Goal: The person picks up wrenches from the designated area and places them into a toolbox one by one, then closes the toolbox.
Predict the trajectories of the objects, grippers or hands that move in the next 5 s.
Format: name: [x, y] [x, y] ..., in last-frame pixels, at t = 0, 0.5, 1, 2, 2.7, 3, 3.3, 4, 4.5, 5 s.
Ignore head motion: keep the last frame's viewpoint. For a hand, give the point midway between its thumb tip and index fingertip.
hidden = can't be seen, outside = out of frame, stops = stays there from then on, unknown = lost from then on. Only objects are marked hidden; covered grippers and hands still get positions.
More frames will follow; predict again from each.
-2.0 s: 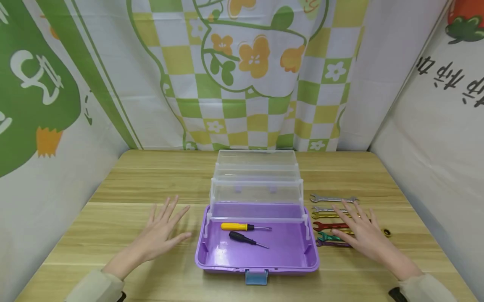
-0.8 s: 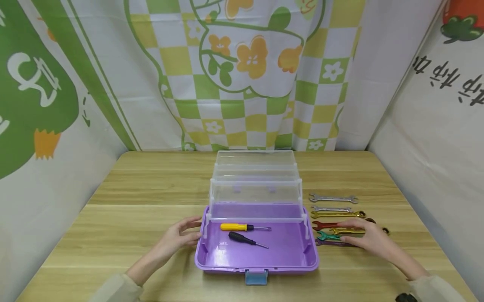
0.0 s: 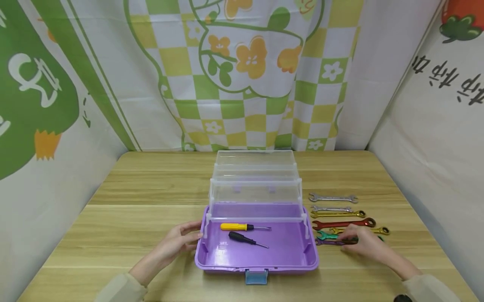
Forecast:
purple wrench: [337, 243] [336, 243] [335, 244] [335, 227] [332, 205] [325, 200] [314, 196] [284, 193] [264, 198] [254, 202]
right hand: [329, 242] [327, 242] [327, 242] [329, 228] [327, 206] [320, 201] [308, 197] [279, 193] [259, 198] [250, 202]

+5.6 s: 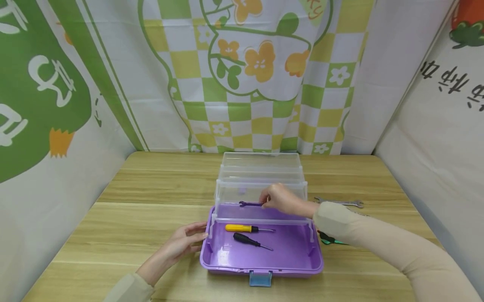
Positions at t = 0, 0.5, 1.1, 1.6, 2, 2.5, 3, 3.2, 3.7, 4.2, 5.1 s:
green wrench: [335, 242] [335, 242] [335, 242] [335, 242] [335, 242] [335, 242] [335, 242] [335, 242] [335, 242] [335, 242] [345, 240]
right hand: [253, 205] [254, 204] [255, 203] [256, 201] [263, 203] [280, 205] [300, 211] [307, 214] [320, 224] [328, 232] [337, 241]

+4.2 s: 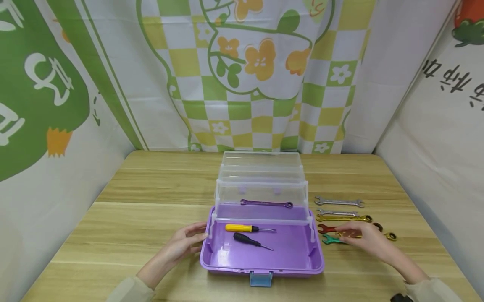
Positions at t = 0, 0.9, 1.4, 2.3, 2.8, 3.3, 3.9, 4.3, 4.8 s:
green wrench: [338, 241] [348, 242] [349, 243] [349, 242] [348, 243] [347, 244] [347, 231] [347, 218] [335, 205]
right hand: [328, 232] [338, 241] [338, 242] [338, 241] [339, 243] [337, 244] [339, 232] [341, 219] [328, 206]

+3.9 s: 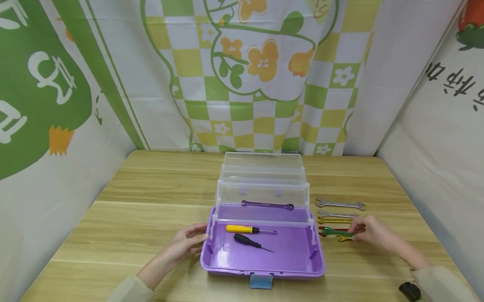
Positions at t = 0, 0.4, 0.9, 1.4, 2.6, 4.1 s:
green wrench: [350, 234] [351, 221] [339, 207] [316, 201] [273, 202] [266, 213]
right hand: [341, 235] [342, 222] [329, 209] [308, 202] [267, 203] [259, 213]

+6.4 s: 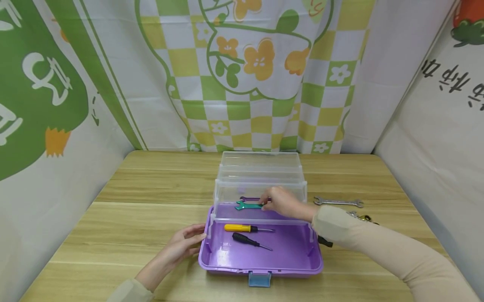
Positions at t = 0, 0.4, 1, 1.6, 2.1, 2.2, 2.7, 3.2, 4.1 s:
right hand: [253, 206] [254, 204] [261, 202] [279, 202] [299, 205] [302, 205] [317, 211] [327, 220] [339, 232]

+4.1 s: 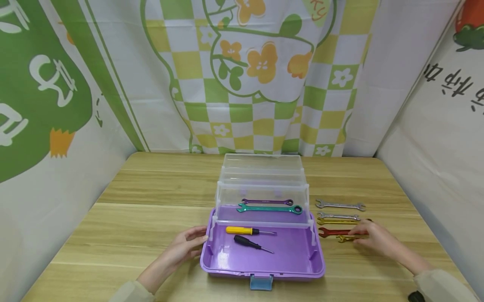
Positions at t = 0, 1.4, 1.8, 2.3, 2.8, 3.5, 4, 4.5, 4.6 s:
small gold wrench: [357, 239] [354, 241] [354, 242] [355, 243] [355, 239] [351, 228] [345, 217] [331, 208] [326, 207]
right hand: [341, 235] [343, 238] [344, 240] [344, 242] [345, 240] [342, 228] [336, 216] [320, 208] [317, 207]

